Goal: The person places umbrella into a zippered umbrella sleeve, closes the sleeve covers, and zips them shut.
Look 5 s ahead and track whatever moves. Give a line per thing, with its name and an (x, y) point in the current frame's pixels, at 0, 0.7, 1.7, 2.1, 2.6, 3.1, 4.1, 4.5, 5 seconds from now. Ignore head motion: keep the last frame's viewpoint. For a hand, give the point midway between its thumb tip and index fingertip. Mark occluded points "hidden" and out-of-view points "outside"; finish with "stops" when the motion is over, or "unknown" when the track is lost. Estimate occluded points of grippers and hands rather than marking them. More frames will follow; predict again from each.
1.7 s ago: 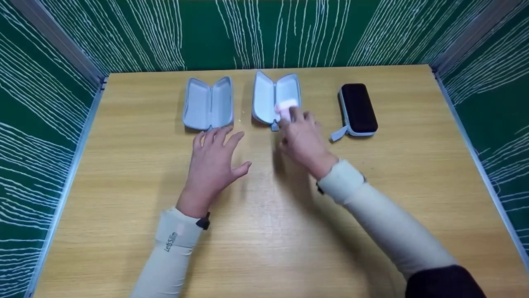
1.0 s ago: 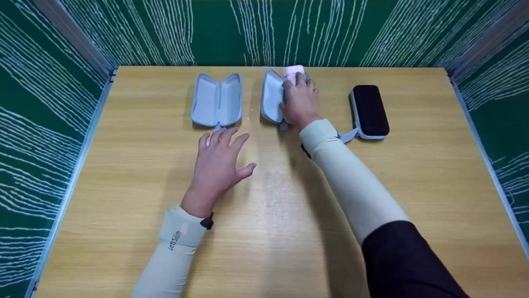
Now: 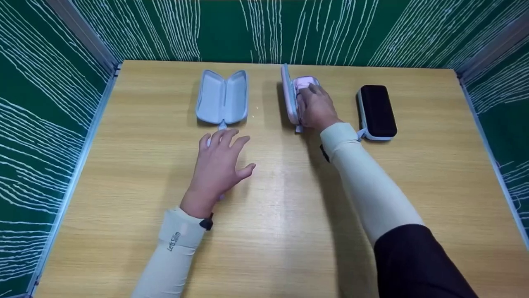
pink zippered umbrella case: (298, 99) (302, 96) (309, 111) (308, 118) (307, 136) (306, 132) (289, 142) (292, 140) (286, 140)
left hand: (261, 151) (264, 151) (266, 153) (268, 153) (269, 154) (272, 155) (291, 139) (290, 135) (283, 135)
right hand: (310, 91) (297, 109) (317, 128) (308, 134) (306, 139) (309, 133) (306, 149) (312, 153) (338, 146)

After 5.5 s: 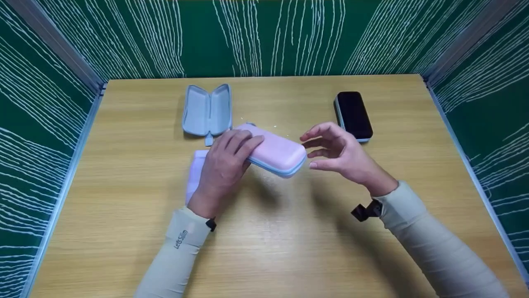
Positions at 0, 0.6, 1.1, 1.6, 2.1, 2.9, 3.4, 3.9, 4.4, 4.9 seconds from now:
pink zippered umbrella case: (268, 150) (267, 157) (268, 155) (265, 149) (259, 146) (266, 146) (271, 145) (277, 149) (286, 162) (284, 165)
left hand: (269, 145) (268, 149) (267, 146) (265, 142) (260, 142) (271, 148) (282, 145) (286, 154) (298, 175) (297, 176)
right hand: (319, 149) (311, 166) (319, 159) (316, 160) (303, 159) (318, 144) (307, 150) (314, 145) (318, 146) (315, 150)

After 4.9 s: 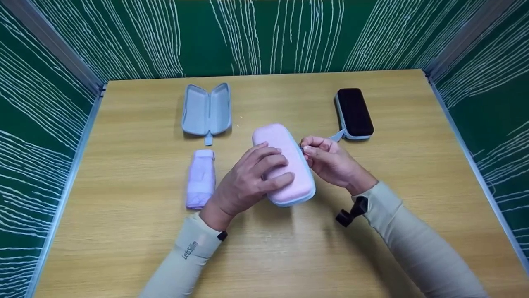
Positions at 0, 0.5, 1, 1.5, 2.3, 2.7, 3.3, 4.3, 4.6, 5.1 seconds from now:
pink zippered umbrella case: (283, 164) (272, 156) (264, 154) (258, 153) (270, 154) (274, 155) (267, 151) (265, 154) (273, 157) (277, 161)
left hand: (296, 174) (284, 163) (283, 157) (281, 154) (287, 163) (288, 166) (290, 161) (291, 165) (292, 169) (287, 167)
right hand: (315, 148) (315, 159) (313, 165) (303, 165) (322, 147) (328, 147) (323, 150) (312, 158) (307, 161) (304, 172)

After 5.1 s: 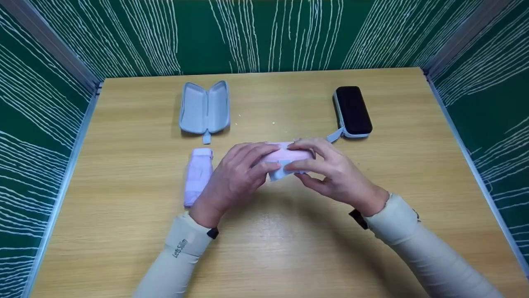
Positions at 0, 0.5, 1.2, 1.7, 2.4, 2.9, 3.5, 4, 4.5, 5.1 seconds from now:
pink zippered umbrella case: (275, 159) (276, 155) (293, 118) (277, 115) stops
purple folded umbrella: (198, 177) (198, 177) (198, 177) (198, 177) (198, 177) (198, 177) (198, 177) (201, 178) (201, 176) (200, 148)
left hand: (285, 166) (282, 156) (266, 146) (261, 147) (258, 147) (244, 143) (222, 147) (224, 160) (221, 164) (223, 138)
right hand: (303, 170) (300, 164) (292, 128) (280, 126) (276, 131) (280, 131) (323, 125) (343, 135) (345, 140) (345, 141)

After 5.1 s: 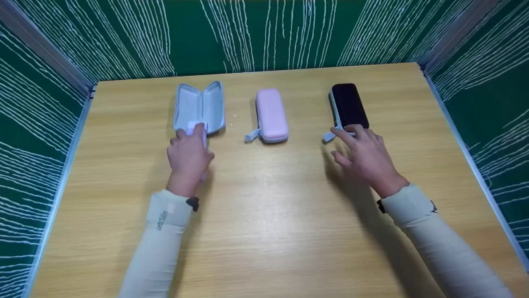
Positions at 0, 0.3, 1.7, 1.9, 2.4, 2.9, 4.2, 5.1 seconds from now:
purple folded umbrella: (194, 150) (195, 128) (209, 98) (215, 104) (220, 110) (221, 111) hidden hidden
purple zippered umbrella case: (200, 109) (200, 109) (200, 109) (200, 109) (200, 109) (210, 108) (219, 111) (200, 126)
left hand: (218, 139) (219, 117) (226, 89) (230, 94) (237, 99) (222, 85) (244, 107) (218, 117)
right hand: (342, 140) (343, 140) (355, 150) (355, 151) (355, 154) (352, 155) (355, 157) (348, 159)

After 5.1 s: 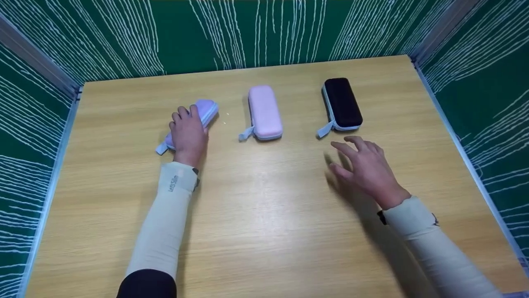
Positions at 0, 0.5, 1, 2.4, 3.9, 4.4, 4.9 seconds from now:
purple zippered umbrella case: (192, 125) (197, 121) (249, 135) (252, 139) (251, 150) (251, 152) (255, 150)
left hand: (210, 116) (214, 117) (258, 135) (283, 140) (289, 151) (289, 152) (292, 147)
right hand: (342, 154) (328, 149) (308, 140) (308, 148) (308, 153) (308, 153) (312, 152)

